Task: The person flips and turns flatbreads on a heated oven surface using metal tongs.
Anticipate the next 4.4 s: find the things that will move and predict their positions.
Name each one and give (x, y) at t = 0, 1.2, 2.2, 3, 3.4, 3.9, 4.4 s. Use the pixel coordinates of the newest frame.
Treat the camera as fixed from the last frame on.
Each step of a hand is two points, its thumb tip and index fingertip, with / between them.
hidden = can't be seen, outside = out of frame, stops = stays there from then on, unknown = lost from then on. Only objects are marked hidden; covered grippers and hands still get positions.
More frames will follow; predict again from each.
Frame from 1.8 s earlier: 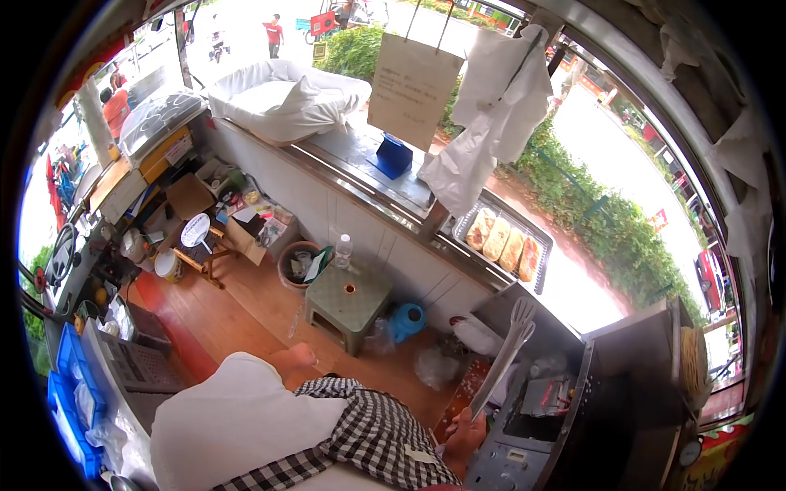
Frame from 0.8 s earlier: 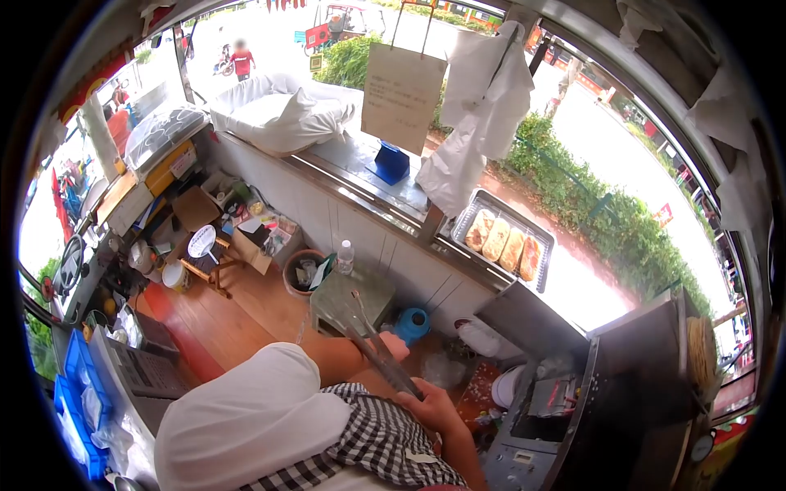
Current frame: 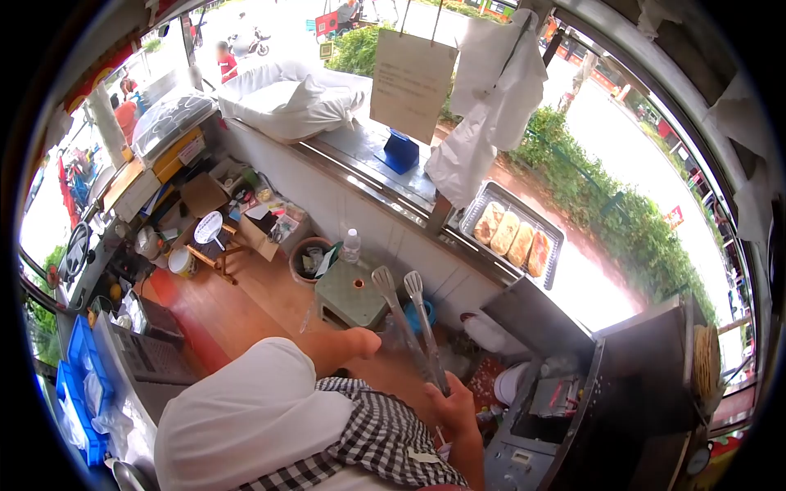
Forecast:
metal tongs: (418, 336) (451, 351) (505, 355) (516, 366) stops
left hand: (370, 356)/(371, 351) (351, 362)/(348, 357) (335, 357)/(328, 355) (328, 363)/(324, 362) stops
right hand: (428, 388)/(434, 377) (450, 401)/(457, 396) (497, 401)/(486, 394) (518, 405)/(491, 393) (515, 407)/(488, 395) (512, 404)/(485, 392) (514, 402)/(489, 389)

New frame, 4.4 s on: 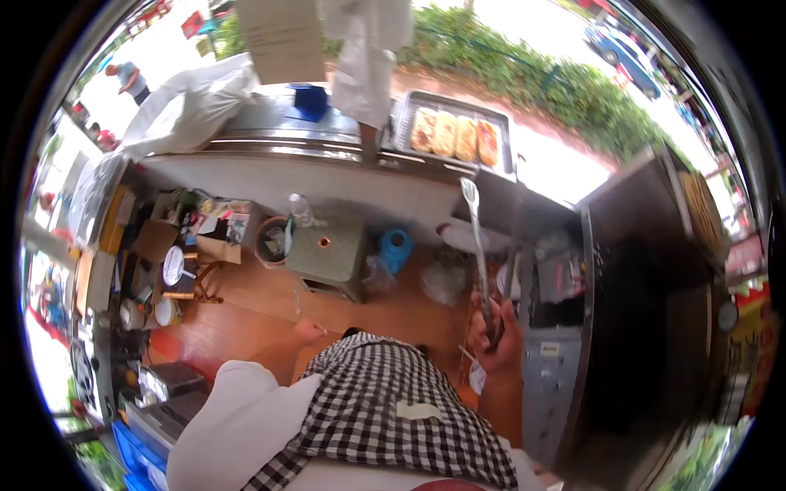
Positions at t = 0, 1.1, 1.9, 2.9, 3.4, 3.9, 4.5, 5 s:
metal tongs: (494, 260) (566, 295) (540, 284) (562, 304) (569, 306) (563, 291) (511, 269) (435, 264)
left hand: (325, 333)/(322, 335) (333, 330)/(329, 332) (335, 325)/(331, 325) (362, 323)/(357, 322) (374, 328)/(367, 327) (362, 326)/(355, 326) (363, 290)/(358, 290) (426, 255)/(421, 251)
right hand: (511, 303)/(479, 298) (566, 339)/(532, 320) (549, 318)/(522, 310) (567, 327)/(541, 324) (573, 328)/(551, 327) (565, 320)/(542, 318) (516, 302)/(494, 302) (442, 315)/(448, 304)

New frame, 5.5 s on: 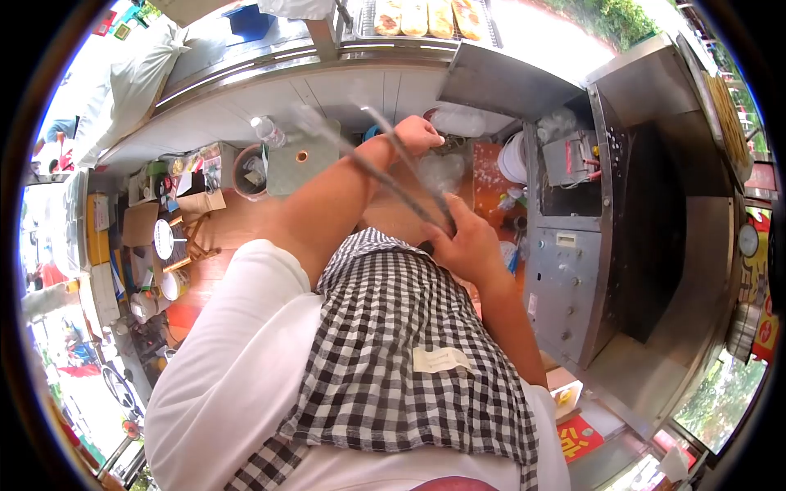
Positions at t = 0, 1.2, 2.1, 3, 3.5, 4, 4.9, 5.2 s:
metal tongs: (391, 172) (465, 133) (632, 202) (559, 199) (558, 199) (554, 184) (556, 162) (561, 160)
left hand: (442, 142)/(437, 142) (404, 110)/(411, 115) (308, 246)/(303, 249) (321, 227)/(319, 230) (328, 228)/(324, 232) (324, 225)/(319, 228) (325, 227)/(320, 231) (334, 228)/(328, 234)
right hand: (430, 228)/(444, 199) (472, 209)/(469, 198) (618, 269)/(583, 237) (563, 250)/(538, 242) (556, 247)/(531, 241) (551, 236)/(527, 234) (555, 212)/(534, 210) (561, 209)/(541, 208)

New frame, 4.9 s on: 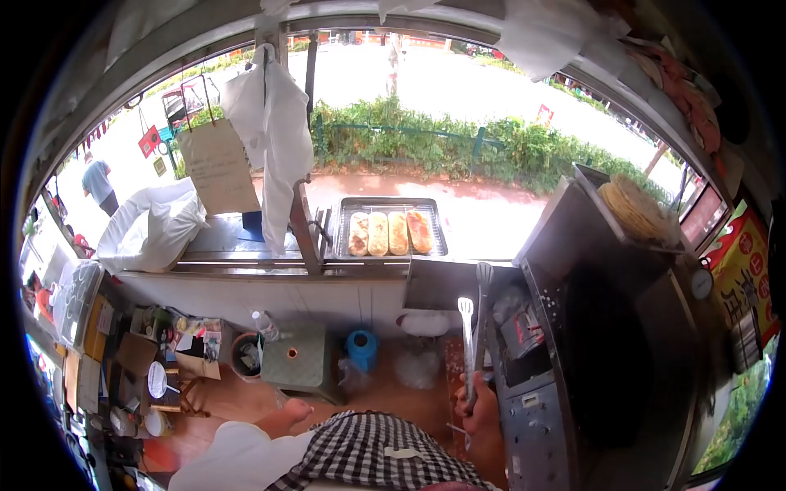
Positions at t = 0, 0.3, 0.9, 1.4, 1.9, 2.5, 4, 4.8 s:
metal tongs: (474, 340) (479, 337) (489, 341) (477, 346) (425, 343) (353, 345) (350, 343) (372, 336)
left hand: (312, 410)/(307, 413) (319, 412)/(314, 417) (332, 426)/(328, 429) (332, 434)/(327, 435) (307, 416)/(303, 418) (274, 421)/(274, 422) (276, 420)/(272, 421) (287, 414)/(283, 415)
right hand: (479, 375)/(465, 379) (485, 372)/(472, 376) (500, 370)/(485, 377) (493, 372)/(478, 380) (440, 373)/(426, 380) (368, 375)/(357, 382) (361, 372)/(354, 379) (384, 366)/(375, 374)

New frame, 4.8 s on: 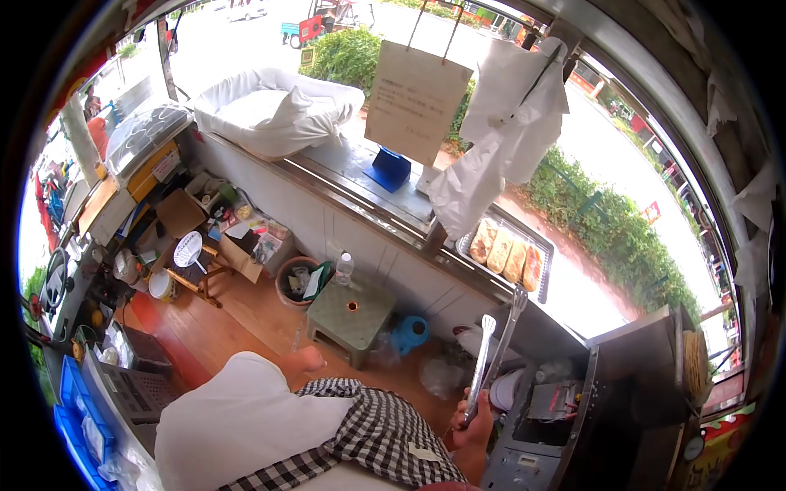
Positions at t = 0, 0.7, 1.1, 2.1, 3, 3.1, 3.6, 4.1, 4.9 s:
metal tongs: (489, 361) (491, 362) (486, 360) (486, 363) (499, 370) (502, 371) (510, 375) (506, 377) (500, 375)
left hand: (325, 367)/(318, 365) (326, 370)/(321, 367) (323, 368)/(317, 369) (324, 367)/(316, 368) (334, 368)/(328, 366) (337, 366)/(330, 367) (344, 369)/(336, 369) (340, 371)/(333, 370) (336, 371)/(329, 371)
right hand: (486, 393)/(469, 393) (487, 394)/(471, 393) (484, 393)/(467, 393) (482, 395)/(466, 396) (494, 401)/(477, 400) (496, 402)/(480, 401) (504, 407)/(487, 405) (501, 409)/(485, 408) (495, 407)/(479, 406)

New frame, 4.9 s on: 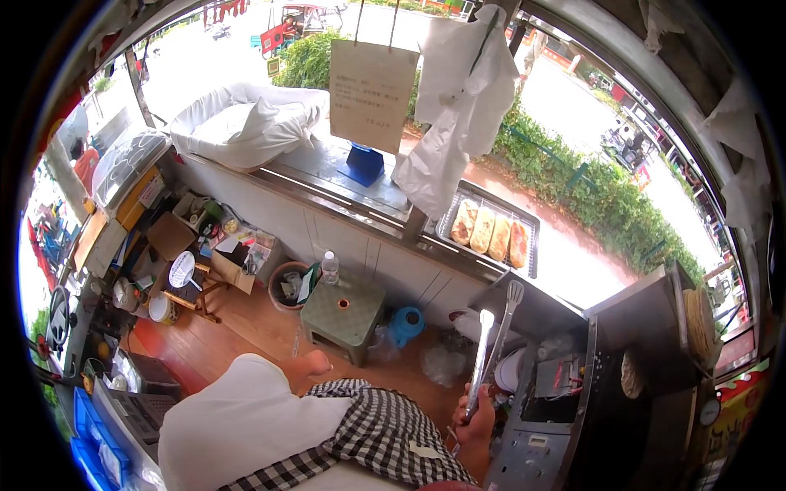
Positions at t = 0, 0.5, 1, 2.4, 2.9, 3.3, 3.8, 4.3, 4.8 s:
metal tongs: (488, 354) (492, 357) (509, 364) (610, 453) (618, 440) (616, 450) (599, 451) (594, 446) (576, 437)
round browned flatbread: (631, 373) (631, 373) (631, 373) (631, 373) (627, 390) (633, 400) (630, 408) (626, 406) (620, 408)
left hand: (331, 368)/(325, 370) (334, 370)/(328, 371) (343, 370)/(337, 372) (391, 391)/(385, 392) (395, 400)/(388, 400) (400, 402)/(393, 402) (411, 397)/(405, 396) (400, 396)/(394, 395) (384, 381)/(377, 380)
right hand: (485, 388)/(469, 388) (490, 391)/(473, 391) (502, 398)/(487, 397) (596, 464)/(586, 462) (610, 452)/(600, 452) (605, 463)/(598, 461) (587, 466)/(579, 463) (580, 461)/(572, 457) (562, 453)/(553, 447)

